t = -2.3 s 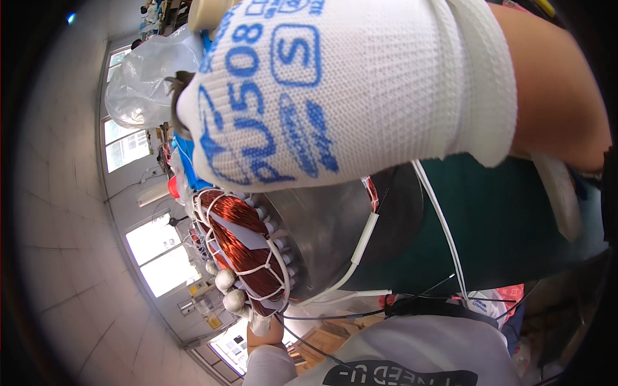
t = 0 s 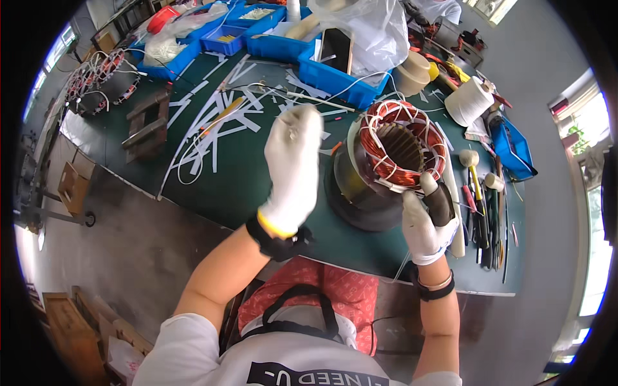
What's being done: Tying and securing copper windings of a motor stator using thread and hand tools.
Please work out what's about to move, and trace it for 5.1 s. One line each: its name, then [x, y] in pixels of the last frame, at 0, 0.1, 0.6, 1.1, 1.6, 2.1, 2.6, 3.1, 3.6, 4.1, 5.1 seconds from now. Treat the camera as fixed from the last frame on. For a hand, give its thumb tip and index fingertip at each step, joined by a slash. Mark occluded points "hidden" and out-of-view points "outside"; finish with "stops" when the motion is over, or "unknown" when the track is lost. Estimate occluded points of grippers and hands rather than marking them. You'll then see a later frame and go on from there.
copper-wound motor stator: [388, 164] [386, 165] [392, 161] [395, 161] [393, 160] [390, 160] [396, 156] [399, 156] [399, 161] [399, 166] [401, 170]
long thin white tubing: [333, 96] [327, 96] [313, 80] [276, 80] [246, 54] [259, 64] stops
left hand: [324, 129]/[333, 128] [292, 101]/[310, 108] [253, 76]/[265, 73] [236, 88]/[205, 102] [200, 81]/[200, 85] [291, 89]/[306, 88] [358, 180]/[365, 172] [373, 177]/[379, 170] [377, 176]/[382, 171] [384, 176]/[395, 152] [383, 178]/[398, 178]
right hand: [405, 198]/[423, 174] [405, 197]/[422, 174] [411, 196]/[420, 178] [412, 200]/[425, 176] [407, 200]/[422, 176] [404, 197]/[421, 174] [398, 196]/[410, 179] [394, 197]/[401, 183] [402, 201]/[413, 188] [419, 194]/[421, 188] [423, 192]/[423, 183]

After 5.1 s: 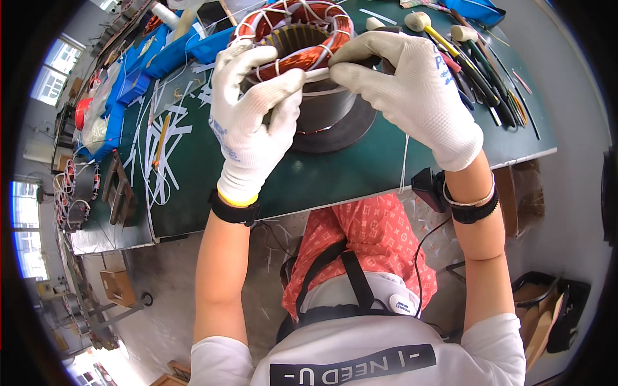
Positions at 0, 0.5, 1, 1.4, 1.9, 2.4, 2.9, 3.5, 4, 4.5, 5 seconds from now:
copper-wound motor stator: [301, 66] [308, 66] [306, 65] [313, 64] [311, 66] [303, 62] [295, 64] [295, 63] [296, 60] [295, 60] [290, 59]
left hand: [296, 87]/[299, 74] [290, 87]/[296, 77] [289, 85]/[294, 74] [286, 86]/[291, 76] [282, 85]/[284, 75] [290, 83]/[283, 58] [291, 81]/[249, 36] [301, 94]/[289, 81] [299, 95]/[289, 84] [298, 94]/[287, 84] [301, 90]/[276, 71]
right hand: [343, 69]/[342, 61] [345, 83]/[351, 67] [339, 93]/[347, 75] [412, 175]/[422, 163] [395, 146]/[403, 132] [320, 86]/[326, 66] [324, 74]/[331, 69] [334, 93]/[341, 81] [340, 99]/[340, 80] [330, 96]/[333, 80] [317, 100]/[319, 85]

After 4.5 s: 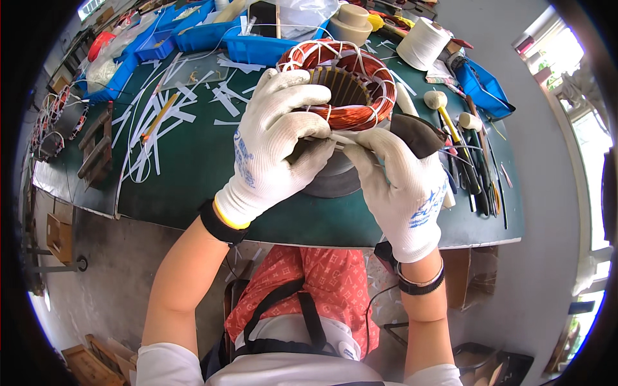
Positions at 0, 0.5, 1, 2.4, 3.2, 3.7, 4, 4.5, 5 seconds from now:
copper-wound motor stator: [336, 106] [334, 105] [332, 102] [348, 112] [356, 124] [346, 119] [348, 118] [337, 119] [344, 108]
left hand: [321, 137]/[320, 127] [327, 135]/[320, 112] [334, 133]/[305, 62] [326, 127]/[337, 114] [317, 123]/[329, 119] [305, 121]/[318, 117] [313, 124]/[322, 116] [309, 121]/[317, 110] [314, 130]/[325, 124]
right hand: [352, 152]/[363, 140] [342, 153]/[353, 142] [350, 157]/[367, 159] [378, 130]/[374, 121] [401, 143]/[405, 124] [367, 128]/[380, 117] [371, 128]/[377, 115] [382, 209]/[385, 167] [331, 175]/[337, 164]

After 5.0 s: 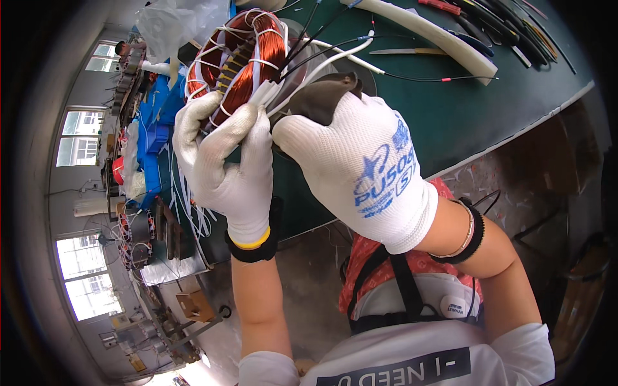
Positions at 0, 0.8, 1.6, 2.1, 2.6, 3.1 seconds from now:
copper-wound motor stator: [259, 77] [238, 81] [232, 81] [240, 78] stops
white binding cord: hidden [374, 135] [481, 100] [367, 130] [398, 153] [385, 128]
left hand: [258, 115]/[249, 110] [283, 112]/[265, 111] [275, 112]/[271, 106] [270, 113]/[263, 97] [273, 119]/[258, 110] [266, 111]/[255, 103]
right hand: [293, 146]/[287, 134] [304, 105]/[266, 79] [538, 265]/[541, 260] [356, 129]/[367, 97] [469, 246]/[473, 245] unknown

